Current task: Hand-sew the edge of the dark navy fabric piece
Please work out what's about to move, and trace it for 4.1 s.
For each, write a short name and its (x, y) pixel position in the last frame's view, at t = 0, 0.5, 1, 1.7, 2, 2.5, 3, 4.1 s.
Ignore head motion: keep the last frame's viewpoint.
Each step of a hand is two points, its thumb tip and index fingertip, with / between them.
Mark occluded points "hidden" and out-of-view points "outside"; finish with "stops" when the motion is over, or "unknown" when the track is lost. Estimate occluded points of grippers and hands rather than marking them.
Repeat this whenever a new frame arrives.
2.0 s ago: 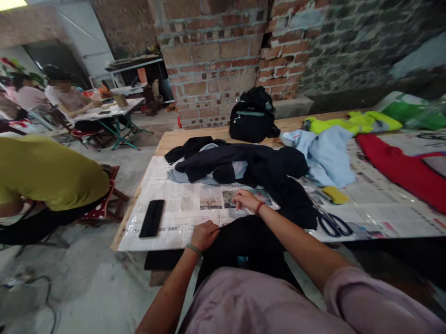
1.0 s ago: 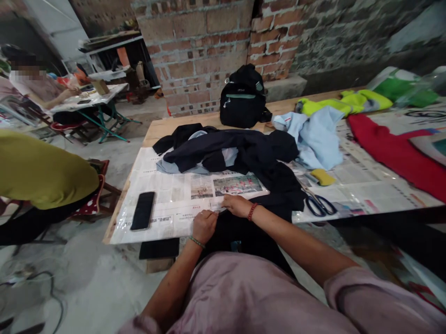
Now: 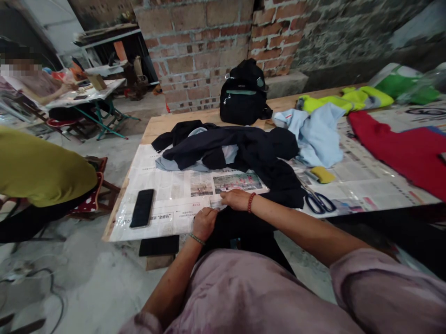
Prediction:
right hand: (228, 204)/(226, 206) (227, 205)/(224, 208) (227, 206)/(224, 208) (228, 204)/(225, 208) (226, 192)/(226, 193) (238, 176)/(237, 168) (239, 176)/(238, 171) (228, 191)/(223, 189)

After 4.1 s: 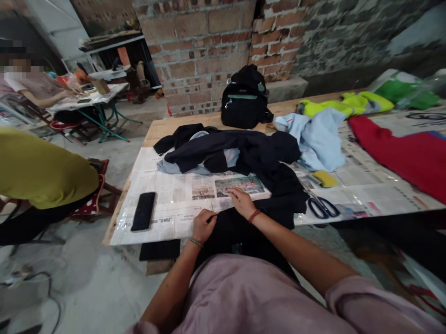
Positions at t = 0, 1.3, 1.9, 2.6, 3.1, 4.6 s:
sewing needle with thread: hidden hidden (220, 211) (218, 207) (215, 202) (212, 207)
right hand: (231, 194)/(225, 192) (226, 210)/(222, 214) (225, 210)/(221, 214) (225, 211)/(221, 216) (217, 206)/(215, 205) (217, 216)/(215, 216)

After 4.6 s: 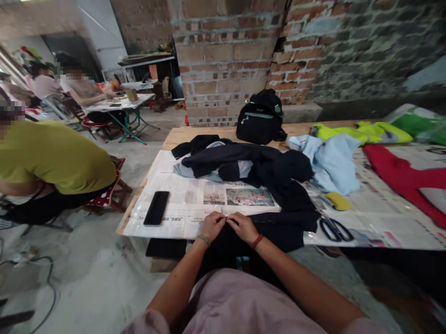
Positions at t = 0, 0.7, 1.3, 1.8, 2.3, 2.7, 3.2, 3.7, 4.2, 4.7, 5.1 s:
dark navy fabric piece: (262, 228) (261, 232) (269, 240) (264, 241) (258, 252) (260, 243) (259, 234) (257, 234) (261, 233) stops
left hand: (224, 219)/(226, 220) (223, 222)/(226, 222) (226, 225)/(227, 225) (228, 227)/(227, 226) unknown
right hand: (228, 221)/(225, 221) (227, 222)/(223, 223) (227, 221)/(226, 220) (222, 214)/(220, 213) (215, 224)/(213, 220) (241, 212)/(236, 208) (263, 207)/(260, 205) (265, 206)/(261, 205) (232, 233)/(228, 236) (231, 229)/(227, 231) (228, 226)/(226, 229)

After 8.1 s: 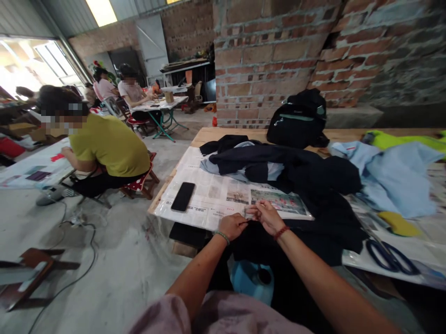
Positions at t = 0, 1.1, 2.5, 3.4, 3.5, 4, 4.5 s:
right hand: (255, 203)/(258, 205) (266, 206)/(262, 205) (256, 223)/(249, 223) (255, 223)/(249, 224) (254, 222)/(249, 224) (250, 221)/(246, 224) (249, 223)/(244, 226)

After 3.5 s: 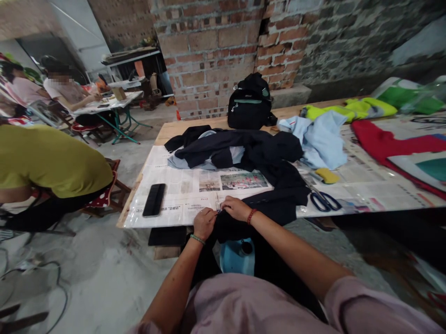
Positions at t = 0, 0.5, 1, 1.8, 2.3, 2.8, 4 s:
left hand: (215, 215)/(218, 214) (213, 214)/(218, 212) (213, 213)/(217, 211) (213, 212)/(216, 211) (213, 206)/(214, 209) stops
right hand: (225, 207)/(221, 211) (221, 207)/(218, 212) (220, 210)/(217, 214) (217, 206)/(217, 210) (221, 213)/(219, 212) (218, 211)/(215, 210) (215, 205)/(214, 206)

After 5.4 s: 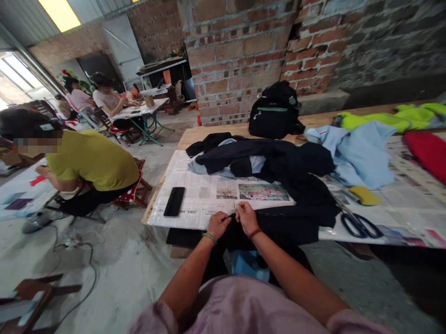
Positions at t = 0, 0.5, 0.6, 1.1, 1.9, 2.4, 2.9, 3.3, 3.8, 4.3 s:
dark navy fabric piece: (272, 226) (273, 226) (272, 226) (271, 231) (276, 227) (285, 221) (291, 219) stops
left hand: (231, 217)/(231, 219) (230, 217)/(232, 217) (230, 217)/(232, 217) (230, 219)/(230, 219) (243, 211)/(247, 212) (253, 206)/(252, 202) (252, 205)/(253, 204) (250, 205)/(252, 203) (251, 207)/(253, 206) (252, 208)/(255, 208)
right hand: (237, 205)/(239, 206) (236, 201)/(236, 201) (235, 205)/(234, 205) (247, 202)/(244, 200) (273, 197)/(271, 194) (292, 189)/(288, 188) (264, 206)/(259, 208) (258, 209)/(257, 211) (259, 211)/(257, 211) (260, 214)/(256, 212)

